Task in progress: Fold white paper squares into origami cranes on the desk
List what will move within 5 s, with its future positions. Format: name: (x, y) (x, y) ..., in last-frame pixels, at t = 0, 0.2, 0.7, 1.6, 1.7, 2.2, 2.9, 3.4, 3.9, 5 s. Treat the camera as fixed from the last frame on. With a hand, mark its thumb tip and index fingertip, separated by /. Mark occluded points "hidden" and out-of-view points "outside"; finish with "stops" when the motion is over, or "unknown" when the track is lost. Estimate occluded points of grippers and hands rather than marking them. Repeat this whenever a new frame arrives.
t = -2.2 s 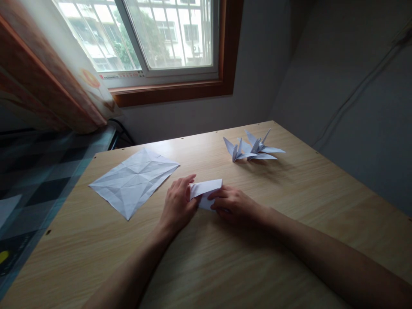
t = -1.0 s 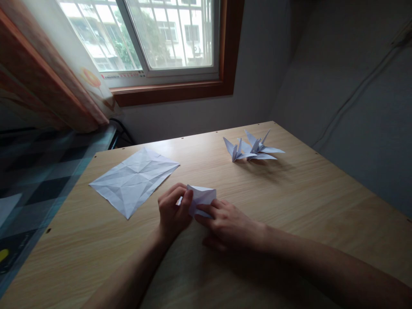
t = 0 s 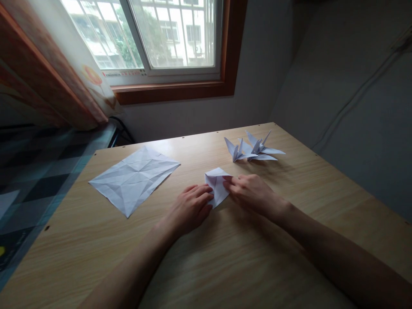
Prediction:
partly folded white origami paper: (217, 186) (216, 187) (216, 187) (216, 188) (216, 188) (216, 207) (213, 211) (216, 212) stops
left hand: (210, 205)/(215, 201) (206, 207)/(217, 198) (211, 207)/(214, 206) (213, 212)/(216, 206) (212, 213)/(220, 201) (208, 196)/(208, 199) (200, 188)/(205, 196) (209, 208)/(212, 198) (210, 211)/(214, 190) (206, 206)/(206, 206)
right hand: (233, 190)/(228, 189) (229, 190)/(230, 193) (224, 188)/(222, 189) (220, 187)/(218, 178) (221, 187)/(218, 181) (220, 192)/(216, 191) (225, 204)/(216, 207) (214, 242)/(212, 192) (226, 240)/(221, 188) (228, 206)/(225, 204)

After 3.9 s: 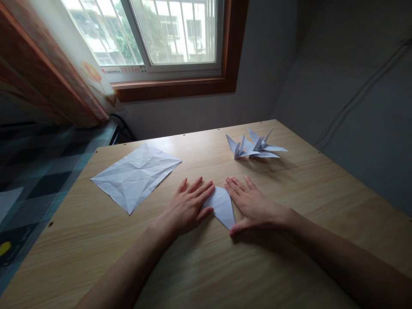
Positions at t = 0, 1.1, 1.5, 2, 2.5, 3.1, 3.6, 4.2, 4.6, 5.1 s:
partly folded white origami paper: (221, 206) (219, 208) (217, 205) (217, 206) (219, 208) (218, 198) (217, 197) (218, 195) stops
left hand: (212, 209)/(216, 188) (207, 203)/(207, 203) (205, 199)/(210, 194) (210, 204)/(209, 192) (208, 203)/(205, 180) (205, 194)/(207, 198) (205, 199)/(209, 203) (207, 196)/(204, 193) (206, 197)/(210, 200) (212, 209)/(215, 206)
right hand: (228, 237)/(223, 185) (229, 204)/(227, 202) (222, 193)/(227, 190) (223, 200)/(226, 191) (226, 195)/(226, 196) (231, 191)/(235, 179) (227, 186)/(226, 179) (227, 189)/(228, 186) (232, 188)/(225, 189) (227, 204)/(221, 192)

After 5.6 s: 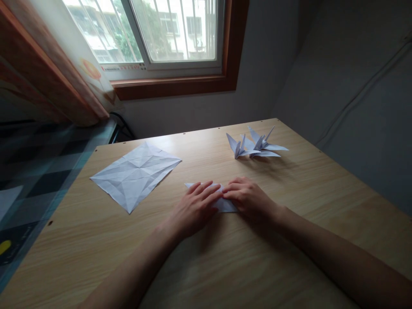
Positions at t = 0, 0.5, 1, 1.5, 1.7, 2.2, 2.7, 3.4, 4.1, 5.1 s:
left hand: (215, 207)/(222, 195) (218, 210)/(213, 184) (212, 205)/(208, 183) (214, 208)/(218, 201) (214, 208)/(214, 210) (211, 202)/(219, 200) (213, 207)/(220, 199) (214, 207)/(219, 202) (215, 206)/(219, 203) (212, 203)/(213, 199)
right hand: (228, 199)/(220, 201) (218, 207)/(215, 183) (230, 198)/(220, 184) (224, 211)/(222, 205) (221, 211)/(229, 209) (224, 197)/(222, 196) (223, 195)/(214, 181) (222, 194)/(219, 190) (223, 196)/(226, 191) (222, 207)/(218, 202)

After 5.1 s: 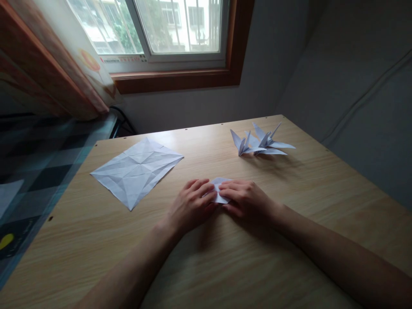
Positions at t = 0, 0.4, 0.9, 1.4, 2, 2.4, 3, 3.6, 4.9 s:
left hand: (215, 200)/(216, 197) (216, 203)/(217, 204) (212, 195)/(220, 194) (215, 202)/(221, 198) (216, 203)/(223, 196) (213, 199)/(219, 192) (216, 197)/(209, 182) (213, 190)/(214, 194) (212, 198)/(210, 183)
right hand: (225, 205)/(221, 200) (228, 200)/(226, 205) (227, 193)/(229, 196) (227, 194)/(219, 178) (226, 194)/(221, 194) (225, 194)/(232, 201) (222, 190)/(220, 188) (214, 190)/(218, 189) (222, 191)/(220, 186)

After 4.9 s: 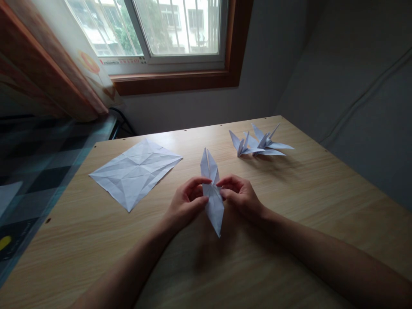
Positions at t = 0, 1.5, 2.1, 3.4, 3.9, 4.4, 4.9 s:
left hand: (210, 199)/(209, 184) (210, 202)/(212, 185) (207, 193)/(210, 189) (215, 199)/(203, 177) (212, 192)/(209, 195) (212, 191)/(209, 195) (212, 196)/(212, 197)
right hand: (221, 192)/(219, 187) (223, 196)/(217, 188) (221, 194)/(217, 187) (217, 195)/(221, 179) (215, 199)/(219, 190) (213, 202)/(219, 194) (213, 206)/(219, 192)

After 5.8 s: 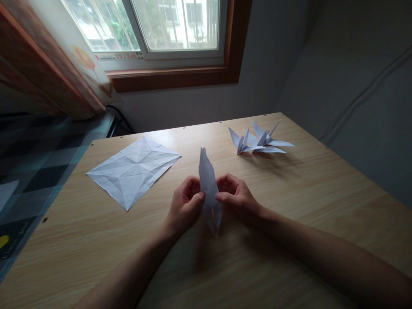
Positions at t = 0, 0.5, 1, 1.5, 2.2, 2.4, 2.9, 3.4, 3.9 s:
partly folded white origami paper: (210, 191) (207, 187) (212, 192) (211, 198) (198, 180) (208, 174) (218, 184) (213, 197) (216, 197)
left hand: (207, 195)/(205, 191) (206, 193)/(203, 187) (212, 191)/(201, 181) (206, 186)/(202, 193) (188, 173)/(183, 177) (192, 177)/(188, 184) (202, 186)/(203, 181) (211, 190)/(199, 190) (208, 197)/(211, 184)
right hand: (215, 199)/(216, 189) (215, 194)/(218, 188) (214, 189)/(215, 173) (209, 197)/(211, 182) (216, 188)/(219, 179) (231, 165)/(239, 158) (219, 184)/(219, 187) (216, 187)/(222, 175) (225, 190)/(217, 182)

